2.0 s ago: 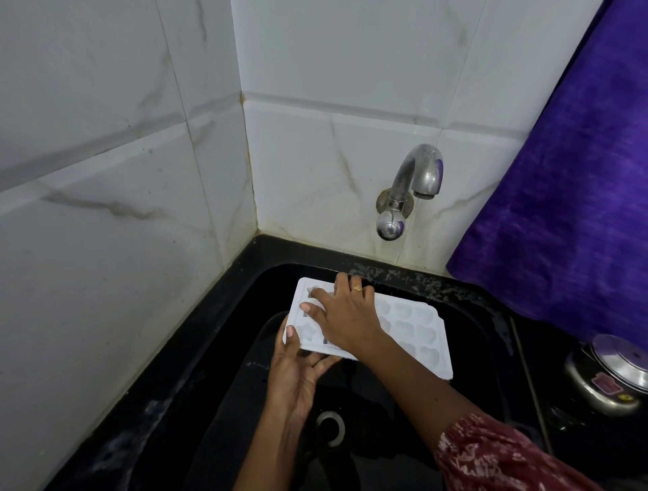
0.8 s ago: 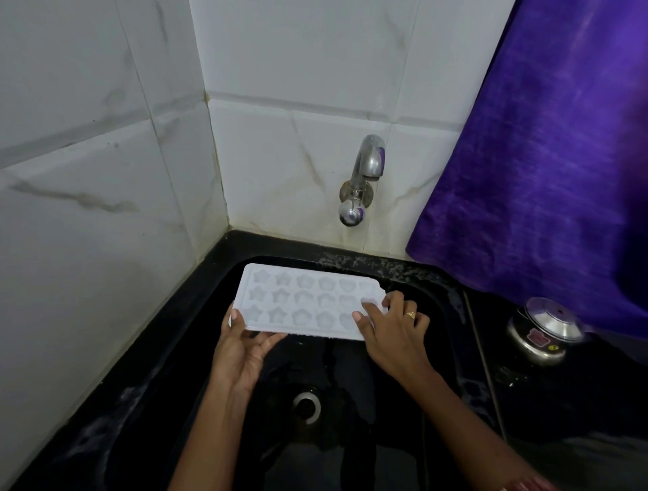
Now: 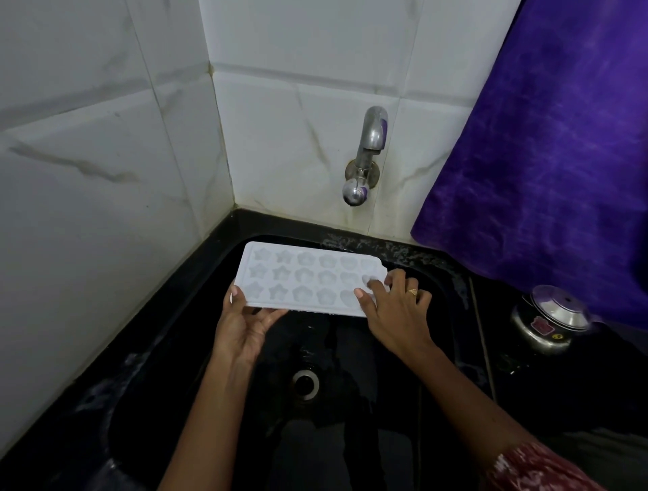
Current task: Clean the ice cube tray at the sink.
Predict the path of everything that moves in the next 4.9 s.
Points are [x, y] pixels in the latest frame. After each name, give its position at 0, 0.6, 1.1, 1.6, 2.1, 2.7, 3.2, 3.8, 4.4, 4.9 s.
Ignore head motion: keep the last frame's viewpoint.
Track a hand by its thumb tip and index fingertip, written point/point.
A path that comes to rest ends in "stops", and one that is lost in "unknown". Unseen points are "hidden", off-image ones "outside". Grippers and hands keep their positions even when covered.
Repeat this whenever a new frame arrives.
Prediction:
left hand: [241, 285]/[252, 276] [235, 280]/[246, 273] [239, 278]/[250, 271] [248, 280]/[259, 273] [247, 282]/[257, 274] [245, 282]/[255, 274] [247, 279]/[259, 271] [250, 279]/[263, 272] [255, 279]/[267, 272] [256, 281]/[267, 275]
right hand: [360, 288]/[366, 278] [357, 285]/[362, 275] [349, 283]/[354, 275] [346, 282]/[348, 273] [346, 284]/[347, 273] [343, 282]/[350, 270] [321, 283]/[326, 275] [325, 286]/[328, 273] [312, 281]/[319, 267] [310, 283]/[317, 276]

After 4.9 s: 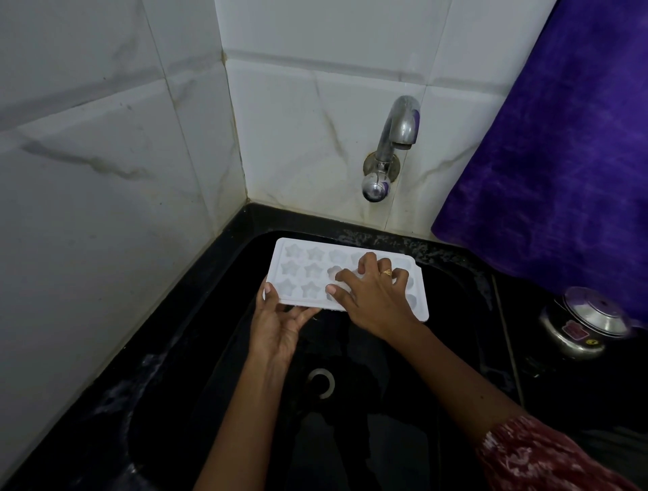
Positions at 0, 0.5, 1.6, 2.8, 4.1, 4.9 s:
white ice cube tray: [346, 278] [342, 278] [348, 277] [351, 281] [333, 287] [333, 284]
left hand: [274, 281]/[285, 274] [270, 279]/[282, 273] [276, 280]/[289, 270] [274, 282]/[287, 274] [259, 292]/[269, 284] [260, 289]/[270, 281]
right hand: [330, 283]/[336, 275] [325, 281]/[329, 271] [306, 278]/[311, 263] [283, 276]/[293, 267] [384, 312]/[388, 301] [383, 308]/[391, 300]

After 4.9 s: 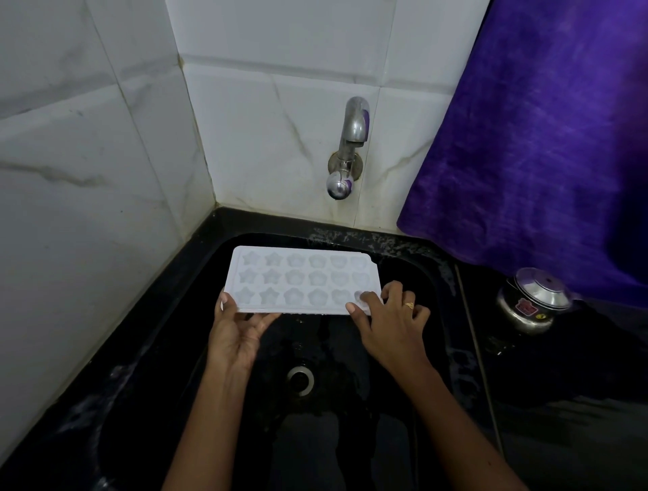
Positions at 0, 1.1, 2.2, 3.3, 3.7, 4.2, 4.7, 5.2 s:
white ice cube tray: [303, 280] [307, 278] [314, 277] [311, 275] [315, 277] stops
left hand: [230, 291]/[240, 283] [236, 289]/[243, 281] [242, 287]/[253, 281] [239, 284]/[248, 277] [241, 284]/[253, 277] stops
right hand: [351, 300]/[360, 293] [334, 307]/[337, 294] [323, 304]/[323, 293] [323, 299]/[323, 289] [296, 302]/[301, 287] [299, 305]/[303, 293] [287, 303]/[289, 286] [277, 307]/[282, 296]

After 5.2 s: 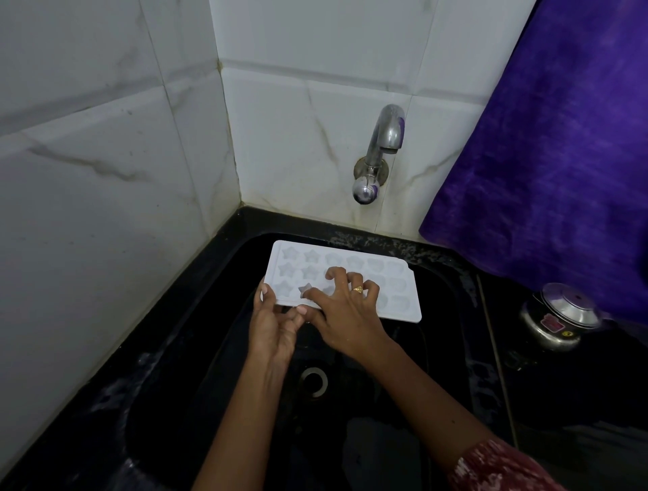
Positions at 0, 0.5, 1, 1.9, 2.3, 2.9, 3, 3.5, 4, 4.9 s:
white ice cube tray: [342, 280] [341, 276] [346, 279] [346, 284] [336, 290] [340, 294] [341, 293] [347, 285] [353, 304] [545, 405]
left hand: [268, 280]/[278, 273] [266, 277]/[278, 269] [272, 278]/[285, 272] [270, 287]/[283, 281] [262, 292]/[275, 285] [267, 302]/[269, 292] [267, 302]/[270, 291] [274, 282]/[273, 279] [288, 294]/[276, 292] [460, 394]/[457, 373]
right hand: [302, 306]/[305, 296] [297, 302]/[303, 289] [281, 296]/[285, 286] [276, 300]/[282, 296] [388, 286]/[412, 271] [402, 308]/[407, 291] [402, 307]/[408, 291] [413, 295]/[422, 298] [423, 316]/[435, 321] outside/[641, 417]

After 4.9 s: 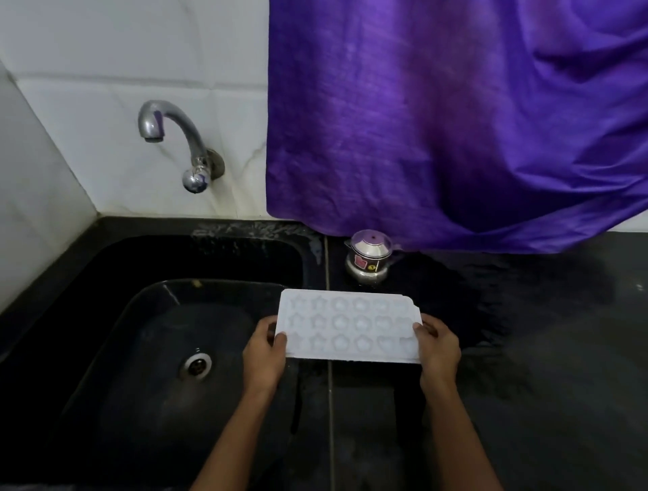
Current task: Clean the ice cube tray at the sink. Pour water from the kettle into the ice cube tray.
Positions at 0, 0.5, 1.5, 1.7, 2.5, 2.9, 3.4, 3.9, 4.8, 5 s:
white ice cube tray: [349, 325] [387, 334] stops
small steel kettle with purple handle: [369, 256] [369, 256] [371, 255] [371, 255] [452, 278] [489, 303] [488, 308] [483, 308] [479, 308] [472, 307]
left hand: [280, 333]/[281, 318] [318, 341]/[315, 327] [374, 264]/[359, 241] [378, 256]/[361, 240] [433, 284]/[417, 256] [396, 361]/[336, 291] [388, 368]/[322, 303] stops
right hand: [418, 325]/[418, 316] [452, 331]/[449, 322] [401, 251]/[401, 240] [396, 251]/[393, 244] [478, 247]/[485, 254] [511, 266]/[516, 270] [500, 273]/[511, 279] [487, 272]/[501, 278] [494, 273]/[503, 281] [487, 272]/[496, 280]

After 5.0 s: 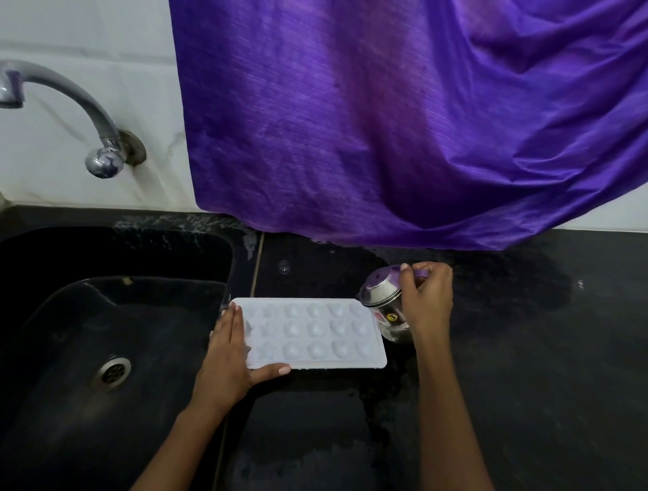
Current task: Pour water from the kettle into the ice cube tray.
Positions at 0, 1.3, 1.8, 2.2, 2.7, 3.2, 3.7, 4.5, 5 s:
small steel kettle with purple handle: [392, 303] [380, 296] [378, 299] [361, 298] [357, 295] [355, 295] [340, 292] [332, 288] [332, 288]
right hand: [405, 264]/[414, 273] [382, 258]/[393, 266] [389, 257]/[397, 267] [362, 257]/[373, 264] [355, 255]/[367, 261] [356, 255]/[367, 263] [342, 251]/[351, 258] [325, 248]/[336, 253] [328, 247]/[338, 253]

